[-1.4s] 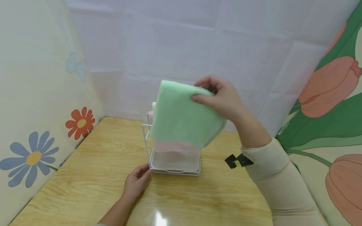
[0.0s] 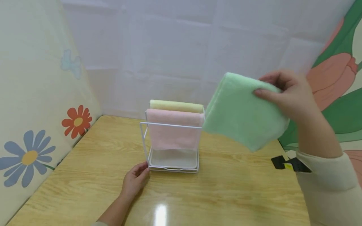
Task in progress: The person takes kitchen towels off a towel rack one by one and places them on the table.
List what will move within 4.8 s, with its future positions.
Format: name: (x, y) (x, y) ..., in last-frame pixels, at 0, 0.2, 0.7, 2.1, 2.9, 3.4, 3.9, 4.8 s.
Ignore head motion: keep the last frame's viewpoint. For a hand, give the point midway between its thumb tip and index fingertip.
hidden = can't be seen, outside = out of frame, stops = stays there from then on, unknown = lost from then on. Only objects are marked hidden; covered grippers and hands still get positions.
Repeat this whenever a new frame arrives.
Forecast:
light green towel: (248, 110) (252, 120) (248, 136) (232, 176) (230, 182) (231, 179) stops
right hand: (243, 88) (247, 98) (242, 117) (220, 158) (220, 159) (224, 155) (226, 156) (226, 158)

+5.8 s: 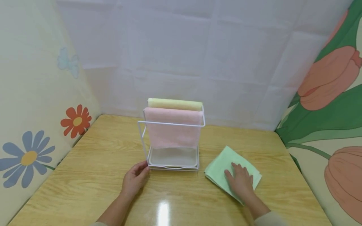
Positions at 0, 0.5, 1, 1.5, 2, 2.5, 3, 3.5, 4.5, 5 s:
light green towel: (233, 174) (234, 171) (241, 166) (248, 162) (248, 163) (253, 158) (259, 152) (263, 150) (267, 146) (267, 146)
right hand: (217, 165) (214, 167) (222, 165) (228, 163) (213, 173) (219, 169) (230, 163) (232, 160) (237, 156) (232, 146)

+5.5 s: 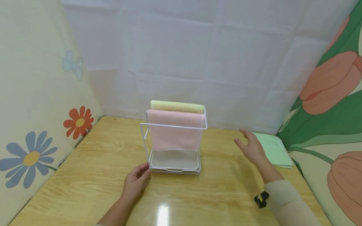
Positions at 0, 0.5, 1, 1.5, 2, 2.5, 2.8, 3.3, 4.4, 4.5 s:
pink towel: (176, 131) (176, 131) (176, 131) (176, 131) (176, 131) (176, 131) (175, 131) (175, 131) (175, 119) (176, 118)
right hand: (225, 133) (214, 120) (200, 110) (182, 107) (166, 109) (159, 114) (158, 114) (161, 116) (163, 101) (164, 99)

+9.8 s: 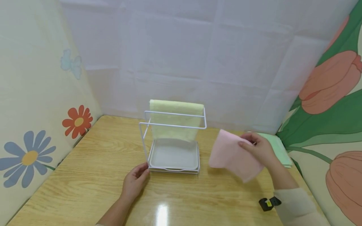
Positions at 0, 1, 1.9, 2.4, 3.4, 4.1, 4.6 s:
pink towel: (237, 155) (232, 173) (230, 172) (230, 174) (230, 174) (231, 173) (229, 167)
right hand: (227, 139) (221, 154) (223, 151) (224, 155) (224, 156) (210, 170) (211, 170)

